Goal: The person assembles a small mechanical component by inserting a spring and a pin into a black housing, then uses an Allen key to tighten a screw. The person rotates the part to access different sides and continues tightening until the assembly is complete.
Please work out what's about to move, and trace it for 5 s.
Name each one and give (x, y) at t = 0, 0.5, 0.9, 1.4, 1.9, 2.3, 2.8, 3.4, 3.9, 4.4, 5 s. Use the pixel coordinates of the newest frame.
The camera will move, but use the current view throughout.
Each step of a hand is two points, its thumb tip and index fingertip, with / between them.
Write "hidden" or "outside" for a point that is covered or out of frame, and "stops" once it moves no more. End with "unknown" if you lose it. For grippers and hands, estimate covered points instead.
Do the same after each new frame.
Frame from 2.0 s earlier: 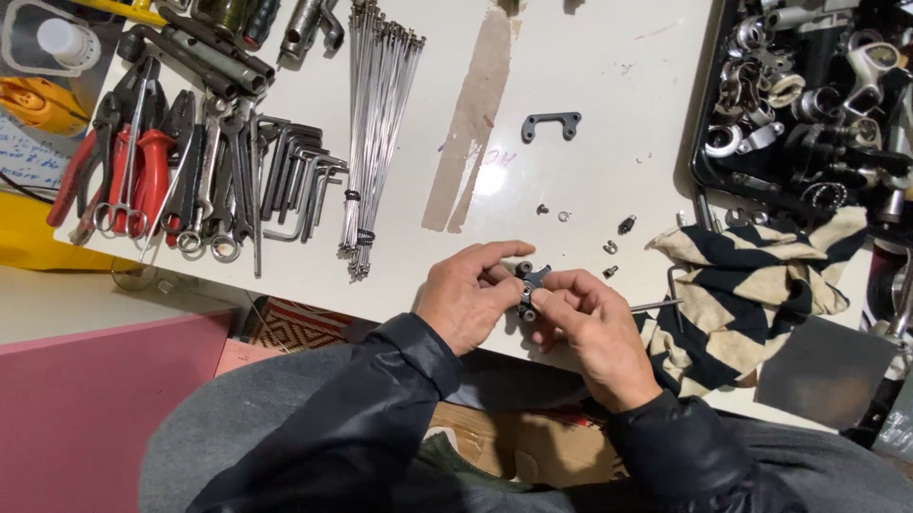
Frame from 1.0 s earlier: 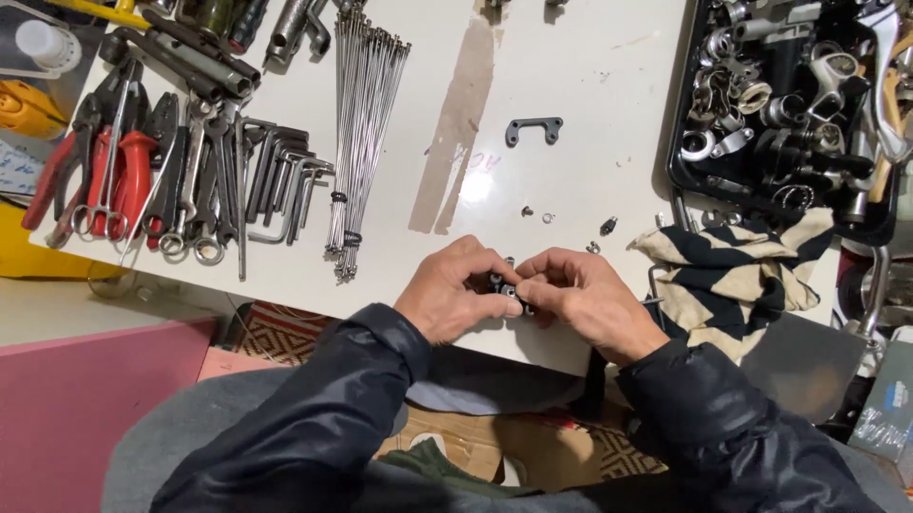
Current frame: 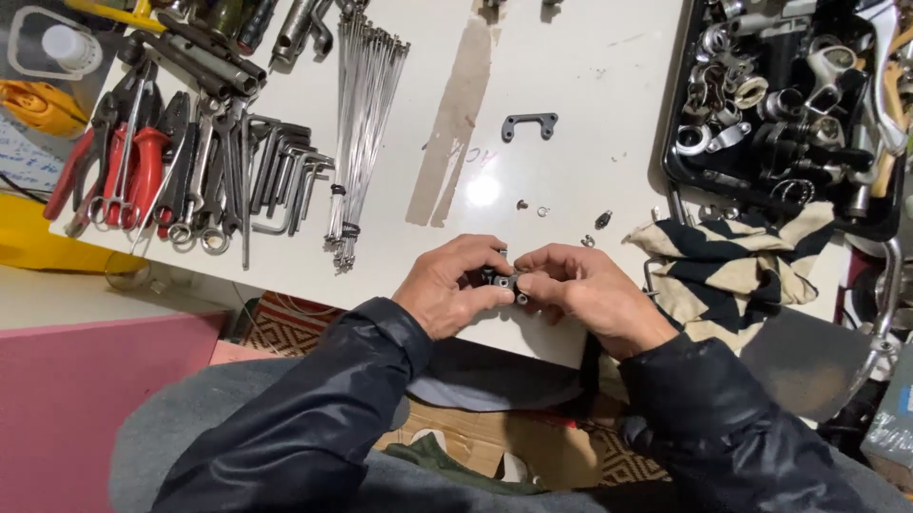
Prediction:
small silver washer: (542, 211) (545, 210) (533, 229) (516, 254) (498, 282) (496, 280) hidden hidden hidden hidden hidden
small dark screw: (521, 204) (521, 204) (521, 204) (521, 204) (521, 204) (521, 204) (521, 204) (513, 238) (505, 275) (496, 284) (490, 282)
right hand: (520, 284)/(517, 276) (553, 215)/(555, 204) (549, 237)/(551, 234) (504, 283)/(511, 281) (510, 289)/(528, 274) (507, 289)/(529, 279) (538, 249)/(547, 239) (533, 199)/(533, 196) (512, 270)/(508, 262) (498, 289)/(507, 279) (502, 281)/(510, 279)

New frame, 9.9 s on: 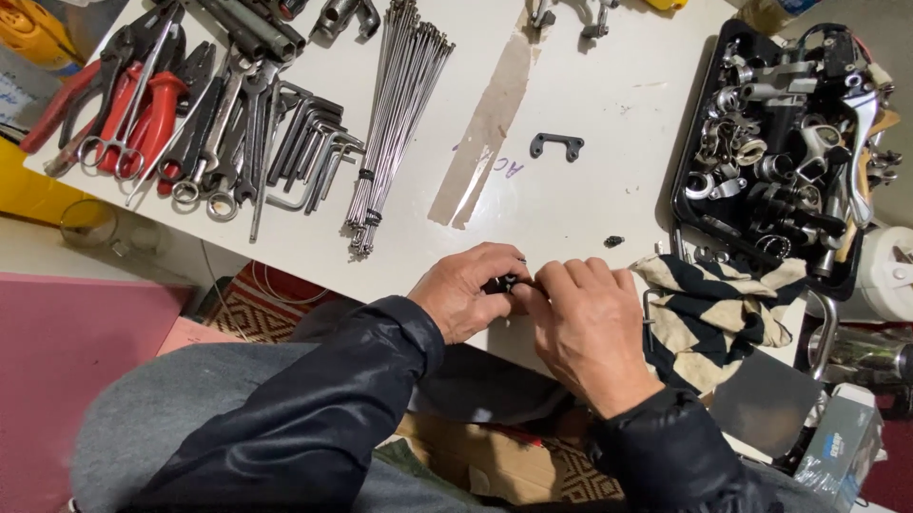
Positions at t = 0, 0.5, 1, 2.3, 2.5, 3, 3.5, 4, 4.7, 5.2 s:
black mechanical housing: (501, 284) (503, 283) (506, 284) (523, 290) stops
silver Allen key: (646, 313) (646, 313) (646, 313) (626, 294) (643, 283) (554, 290) (545, 294) (630, 287) (595, 321) (595, 321)
dark Allen key: (641, 321) (641, 321) (641, 321) hidden hidden hidden hidden hidden (646, 321) (660, 307)
left hand: (516, 298)/(528, 279) (509, 300)/(529, 276) (515, 299)/(536, 275) (531, 307)/(530, 274) (519, 310)/(525, 285) (518, 309)/(525, 286) (511, 307)/(525, 282) (534, 310)/(531, 280) stops
right hand: (517, 286)/(542, 295) (521, 290)/(534, 296) (528, 292)/(541, 298) (632, 304)/(631, 288) (648, 298)/(644, 279) (578, 302)/(569, 283) (565, 302)/(549, 286) (625, 292)/(623, 294) (649, 308)/(660, 301) (662, 313)/(673, 294)

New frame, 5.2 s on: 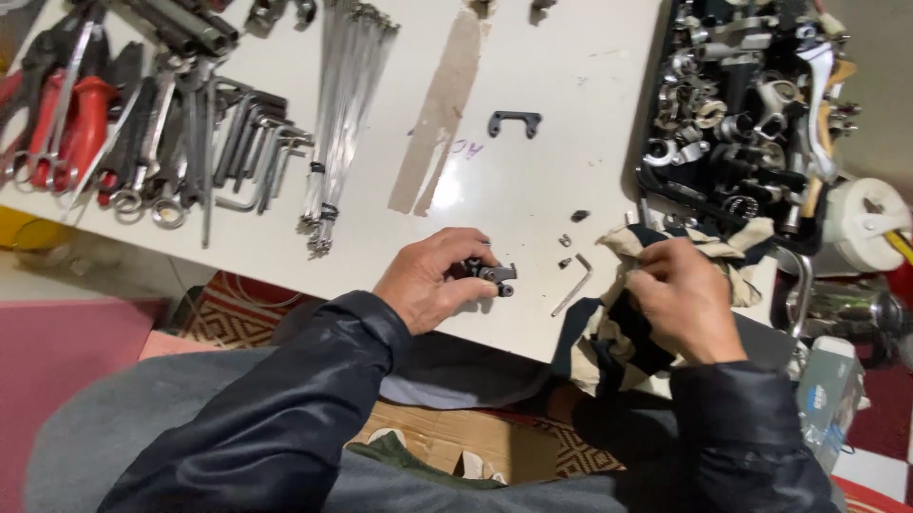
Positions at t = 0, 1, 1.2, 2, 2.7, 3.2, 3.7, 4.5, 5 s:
dark Allen key: (628, 278) (508, 276) (504, 285) (492, 261) (511, 251) (500, 261) (495, 268) (495, 271) (508, 274)
left hand: (499, 289)/(493, 257) (479, 289)/(487, 267) stops
right hand: (630, 284)/(641, 265) (524, 287)/(516, 263) (525, 291)/(510, 274) (500, 278)/(499, 278) (506, 276)/(493, 230) (521, 276)/(498, 226) (493, 305)/(512, 280) (517, 269)/(527, 266) (522, 298)/(503, 269)

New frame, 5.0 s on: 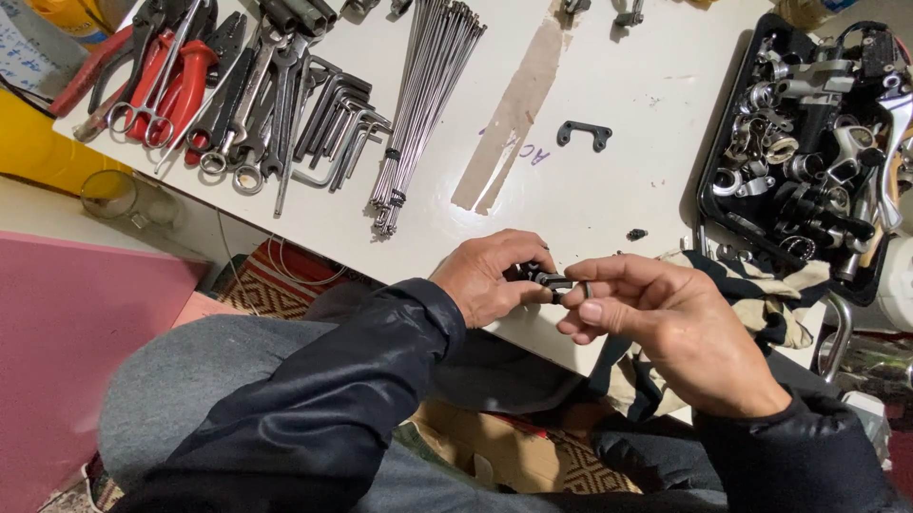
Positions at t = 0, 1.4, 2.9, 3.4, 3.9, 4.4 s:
right hand: (590, 310)/(570, 278) (586, 314)/(563, 287) (584, 320)/(563, 283) (545, 299)/(573, 302) (601, 268)/(587, 279) (585, 289)/(581, 266)

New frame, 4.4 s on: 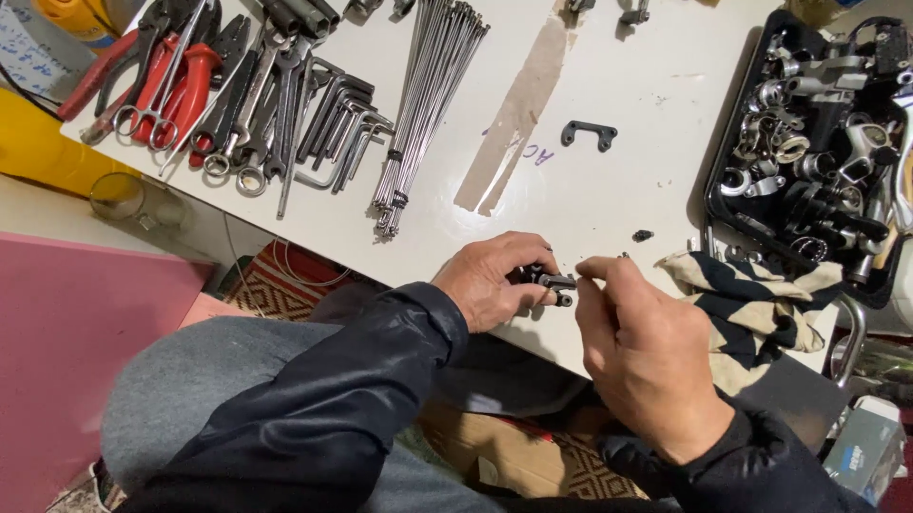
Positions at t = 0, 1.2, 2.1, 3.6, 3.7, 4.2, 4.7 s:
black mechanical housing: (544, 281) (540, 281) (542, 282) (562, 291) (563, 290) (564, 301) (566, 304)
dark Allen key: (579, 281) (575, 289) (571, 285) (626, 282) (628, 283) (625, 292) (640, 300)
left hand: (545, 302)/(551, 279) (545, 300)/(551, 281) (545, 303)/(550, 280) (577, 323)/(572, 272) (581, 323)/(574, 269) (582, 278)/(587, 262) (586, 283)/(591, 268)
right hand: (591, 293)/(587, 270) (607, 284)/(597, 270) (596, 285)/(626, 317) (677, 275)/(661, 290) (678, 276)/(663, 293) (681, 304)/(653, 306) (688, 308)/(671, 320)

